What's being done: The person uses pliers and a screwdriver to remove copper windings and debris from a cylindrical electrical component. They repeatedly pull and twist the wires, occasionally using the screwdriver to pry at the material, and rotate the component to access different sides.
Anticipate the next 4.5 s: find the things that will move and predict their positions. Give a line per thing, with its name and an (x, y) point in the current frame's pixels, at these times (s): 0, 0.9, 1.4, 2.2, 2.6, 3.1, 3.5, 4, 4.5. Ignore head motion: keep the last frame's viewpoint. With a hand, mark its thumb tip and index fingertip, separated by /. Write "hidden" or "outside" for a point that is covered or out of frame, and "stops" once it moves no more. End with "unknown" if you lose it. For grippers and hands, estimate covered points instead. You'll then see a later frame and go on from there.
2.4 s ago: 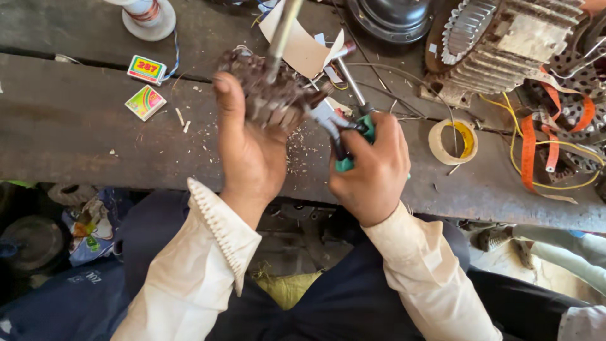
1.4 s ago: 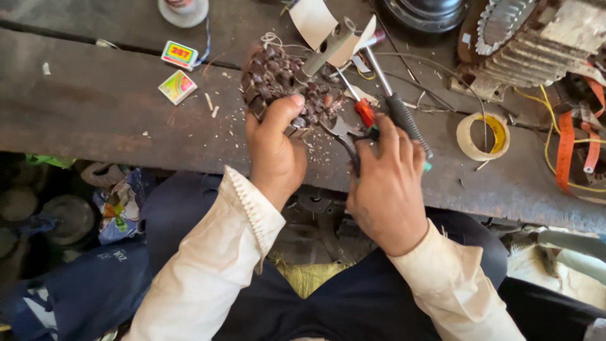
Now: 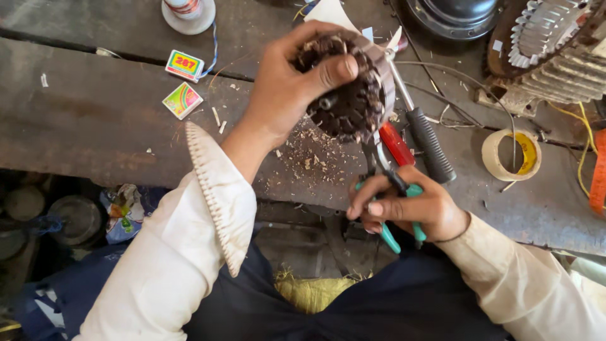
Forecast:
round motor stator with copper windings and shaft: (343, 85) (358, 103) (367, 94) (284, 147) (292, 142) (302, 148) (317, 121) (339, 133) (347, 117)
pliers with teal and black handles: (383, 180) (375, 157) (385, 131) (359, 194) (360, 193) (358, 193) (357, 164) (360, 148) (370, 190)
left hand: (352, 73)/(350, 48) (396, 117)/(362, 71) (393, 91)/(348, 65) (190, 63)/(252, 118) (214, 63)/(269, 118) (257, 73)/(289, 117) (271, 53)/(303, 86) (287, 64)/(319, 89) (389, 128)/(351, 74)
right hand: (375, 210)/(359, 215) (358, 172)/(358, 161) (365, 144)/(369, 136) (345, 215)/(339, 188) (341, 217)/(337, 183) (343, 217)/(335, 210) (343, 185)/(344, 181) (346, 165)/(348, 161) (349, 209)/(339, 218)

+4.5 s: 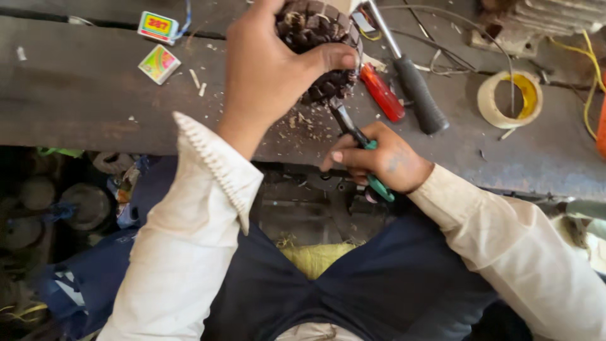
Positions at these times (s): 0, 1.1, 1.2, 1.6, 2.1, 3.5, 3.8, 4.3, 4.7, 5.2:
round motor stator with copper windings and shaft: (318, 49) (305, 46) (296, 50) (283, 90) (276, 98) (240, 120) (252, 103) (262, 93) (259, 102) (229, 93)
pliers with teal and black handles: (356, 137) (370, 88) (363, 100) (338, 169) (324, 187) (298, 207) (294, 199) (340, 186) (394, 148) (383, 59)
left hand: (360, 56)/(319, 1) (285, 8)/outside (244, 4)/(272, 6) (237, 31)/(271, 49) (223, 31)/(271, 60) (203, 64)/(246, 87) (195, 41)/(241, 58) (211, 29)/(251, 45) (208, 40)/(249, 53) (145, 56)/(196, 66)
right hand: (335, 157)/(327, 168) (352, 115)/(356, 108) (342, 138)/(344, 125) (315, 206)/(302, 209) (326, 243)/(303, 246) (298, 239)/(292, 242) (307, 237)/(291, 244) (335, 219)/(320, 216) (384, 172)/(368, 166) (372, 81)/(380, 78)

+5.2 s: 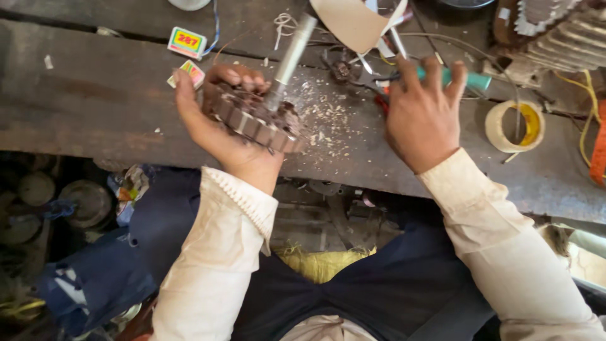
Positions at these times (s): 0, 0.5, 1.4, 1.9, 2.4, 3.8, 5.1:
round motor stator with copper windings and shaft: (256, 116) (258, 127) (259, 124) (301, 47) (322, 69) (297, 66) (255, 81)
pliers with teal and black handles: (402, 81) (370, 140) (347, 151) (368, 139) (369, 136) (413, 85) (342, 152)
left hand: (174, 79)/(225, 89) (161, 71)/(226, 88) (203, 63)/(245, 94) outside (336, 46)/(333, 27) (241, 44)/(281, 30) (250, 72)/(208, 23)
right hand: (390, 102)/(398, 98) (364, 161)/(361, 143) (363, 186)/(346, 147) (363, 171)/(341, 162) (353, 163)/(340, 157) (418, 89)/(428, 66) (356, 188)/(324, 145)

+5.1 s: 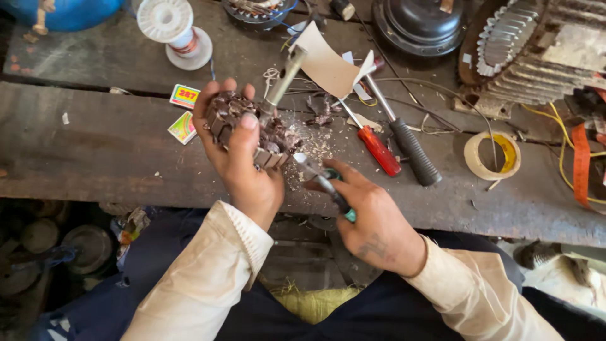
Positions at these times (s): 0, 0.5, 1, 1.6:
round motor stator with copper windings and shaft: (251, 131) (276, 133) (305, 131) (313, 122)
pliers with teal and black handles: (329, 186) (335, 207) (352, 200) (344, 177)
left hand: (246, 124)/(213, 89) (313, 157)/(267, 88) (309, 139)/(309, 90) (336, 138)/(318, 76)
right hand: (345, 218)/(313, 181) (330, 247)/(305, 239) (345, 234)/(332, 242) (346, 196)/(331, 203)

